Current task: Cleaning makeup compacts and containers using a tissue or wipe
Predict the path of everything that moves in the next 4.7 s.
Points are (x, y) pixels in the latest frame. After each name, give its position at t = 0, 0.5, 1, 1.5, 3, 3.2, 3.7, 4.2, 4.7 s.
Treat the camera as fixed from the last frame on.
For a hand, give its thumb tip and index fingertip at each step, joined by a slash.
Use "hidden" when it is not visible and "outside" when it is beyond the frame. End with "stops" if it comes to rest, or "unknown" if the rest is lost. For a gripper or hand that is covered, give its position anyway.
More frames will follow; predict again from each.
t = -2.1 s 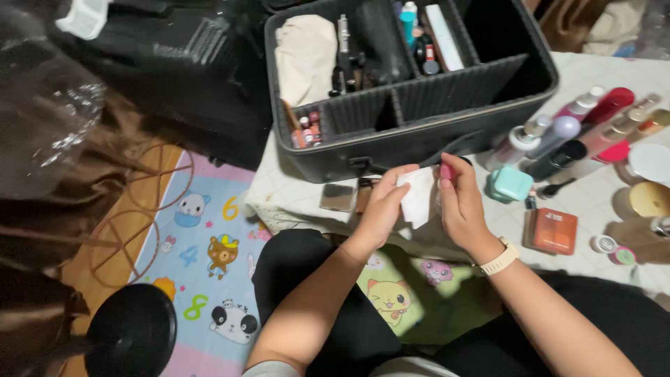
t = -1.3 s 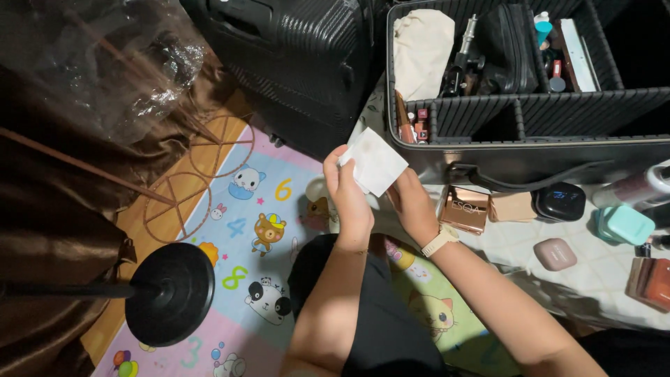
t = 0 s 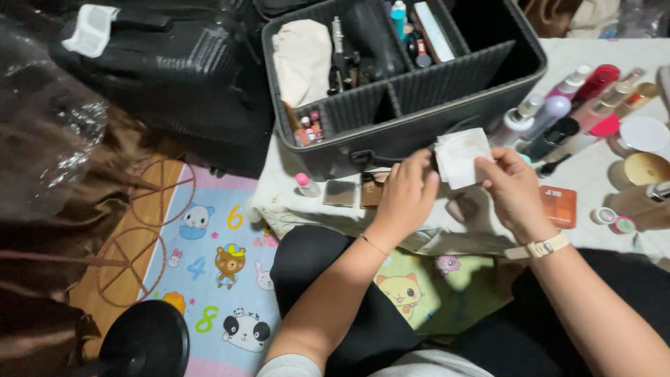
white tissue: (463, 157) (495, 167) (479, 176) (463, 186) (506, 173) (468, 166) (473, 178) (463, 193) (458, 184)
small mauve compact: (461, 207) (461, 211) (458, 183) (451, 178) (461, 186) (448, 187) (460, 191) (453, 181) (448, 176)
left hand: (436, 176)/(428, 156) (461, 230)/(448, 203) (467, 201)/(453, 165) (440, 168)/(464, 163) (442, 166)/(470, 169) (444, 165)/(467, 166) (452, 170)/(474, 174) (439, 162)/(463, 164) (436, 162)/(460, 161)
right hand: (478, 159)/(483, 155) (508, 164)/(508, 155) (479, 190)/(472, 172) (467, 195)/(463, 163) (512, 177)/(505, 165) (469, 196)/(455, 168) (486, 190)/(472, 167) (481, 217)/(457, 194) (460, 213)/(441, 185)

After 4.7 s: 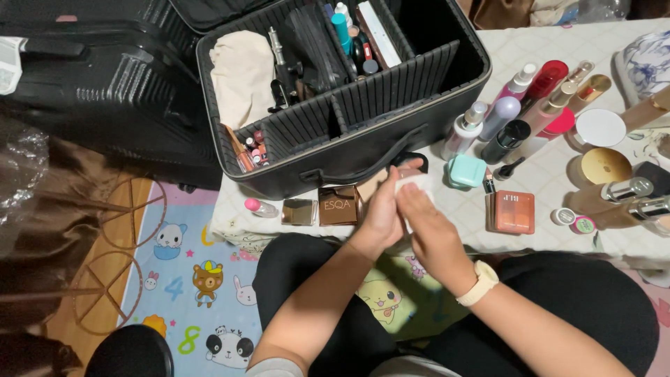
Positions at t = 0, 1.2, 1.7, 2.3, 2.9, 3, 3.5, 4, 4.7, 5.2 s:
white tissue: (415, 188) (413, 183) (450, 171) (418, 200) (441, 203) (432, 183) (451, 186) (408, 200) (447, 184) (411, 196)
left hand: (393, 164)/(419, 160) (386, 168)/(410, 152) (394, 164)/(424, 155) (376, 161)/(402, 152) (379, 160)/(405, 149) (394, 164)/(418, 151) (388, 162)/(420, 153) (380, 161)/(409, 149) (388, 168)/(403, 151) (377, 157)/(405, 145)
right hand: (420, 219)/(396, 193) (427, 207)/(408, 178) (461, 188)/(447, 159) (436, 217)/(410, 186) (452, 210)/(434, 175) (447, 195)/(429, 167) (463, 211)/(447, 174) (421, 222)/(395, 201) (459, 191)/(434, 168) (421, 220)/(394, 199)

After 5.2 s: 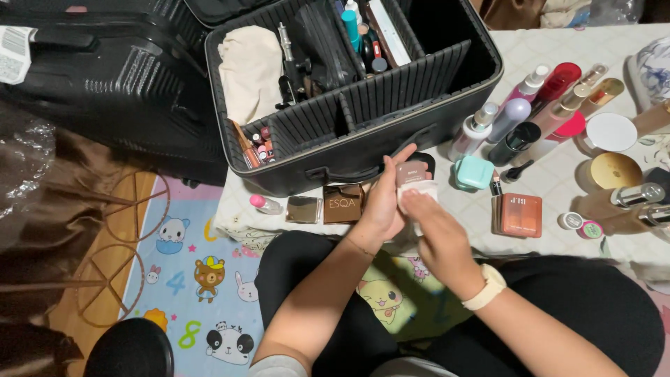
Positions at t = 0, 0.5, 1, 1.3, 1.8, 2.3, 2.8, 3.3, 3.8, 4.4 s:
white tissue: (418, 196) (426, 189) (420, 167) (417, 193) (471, 176) (453, 187) (428, 168) (437, 196) (448, 183) (439, 195)
small mauve compact: (411, 175) (413, 179) (410, 177) (408, 176) (411, 183) (419, 187) (418, 187) (413, 182) (420, 185) (421, 189)
left hand: (383, 156)/(412, 145) (391, 161)/(418, 151) (398, 162)/(423, 159) (401, 156)/(407, 152) (402, 162)/(414, 157) (410, 167)/(428, 157) (407, 163)/(432, 163) (393, 158)/(420, 158) (400, 161)/(427, 162) (405, 166)/(433, 163)
right hand: (427, 220)/(400, 198) (429, 214)/(407, 189) (429, 200)/(407, 177) (446, 223)/(415, 195) (482, 184)/(472, 162) (432, 187)/(441, 167) (445, 197)/(423, 173) (458, 211)/(435, 191) (463, 204)/(446, 176) (450, 196)/(428, 179)

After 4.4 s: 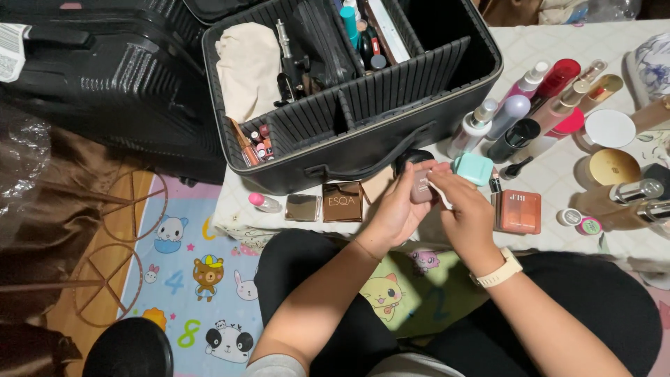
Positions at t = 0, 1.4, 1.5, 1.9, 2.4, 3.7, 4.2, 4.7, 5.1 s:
white tissue: (439, 193) (429, 197) (420, 204) (450, 197) (463, 183) (422, 198) (434, 196) (433, 191) (416, 203)
small mauve compact: (421, 186) (416, 189) (415, 187) (412, 180) (435, 174) hidden (419, 189) (418, 187) (411, 179)
left hand: (405, 163)/(433, 160) (405, 162)/(436, 161) (403, 160)/(433, 161) (390, 154)/(419, 155) (424, 172)/(420, 157) (413, 171)/(437, 168) (412, 173)/(430, 165) (403, 172)/(425, 163) (408, 165)/(428, 166)
right hand: (450, 194)/(427, 177) (439, 199)/(421, 176) (433, 210)/(413, 180) (457, 196)/(444, 184) (439, 182)/(451, 164) (438, 205)/(417, 171) (446, 199)/(424, 172) (448, 203)/(428, 168) (431, 211)/(407, 181)

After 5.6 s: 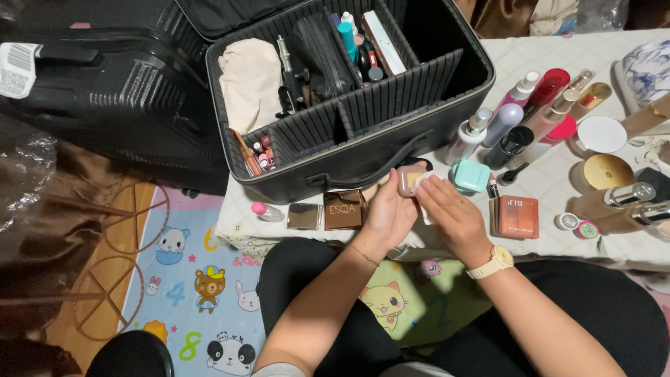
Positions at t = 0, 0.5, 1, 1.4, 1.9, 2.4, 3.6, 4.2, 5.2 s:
white tissue: (427, 199) (420, 191) (436, 191) (425, 198) (422, 207) (418, 209) (418, 224) (455, 188) (455, 194)
small mauve compact: (411, 182) (409, 182) (419, 192) (413, 188) (410, 179) (407, 177) (411, 176) (423, 184) (430, 180)
left hand: (390, 165)/(422, 160) (387, 166)/(421, 160) (400, 177)/(426, 173) (402, 174)/(428, 169) (388, 165)/(417, 153) (385, 163)/(407, 149) (389, 160)/(411, 144) (397, 168)/(416, 166) (428, 180)/(422, 162)
right hand: (435, 202)/(413, 188) (423, 208)/(403, 197) (451, 199)/(423, 171) (441, 205)/(413, 176) (438, 216)/(412, 186) (434, 221)/(406, 194) (428, 226)/(404, 205) (442, 184)/(442, 168) (430, 189)/(435, 180)

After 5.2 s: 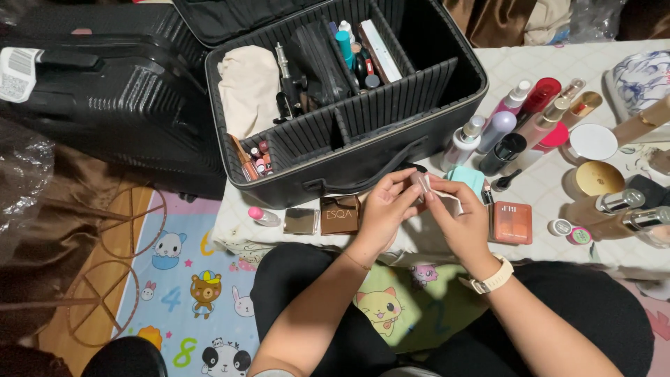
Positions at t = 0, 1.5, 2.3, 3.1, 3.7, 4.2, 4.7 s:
white tissue: (448, 200) (453, 191) (418, 191) (423, 188) (416, 178) (473, 179) (431, 190)
small mauve compact: (423, 186) (424, 185) (408, 176) (414, 184) (410, 187) (429, 195) (423, 203)
left hand: (421, 186)/(416, 168) (416, 192)/(411, 169) (411, 182)/(404, 162) (405, 184)/(411, 166) (409, 187)/(415, 171) (419, 189)/(424, 171) (417, 193)/(415, 170)
right hand: (423, 195)/(428, 186) (434, 188)/(433, 174) (425, 206)/(411, 183) (433, 211)/(416, 188) (434, 203)/(415, 177) (483, 189)/(471, 171) (432, 195)/(425, 183)

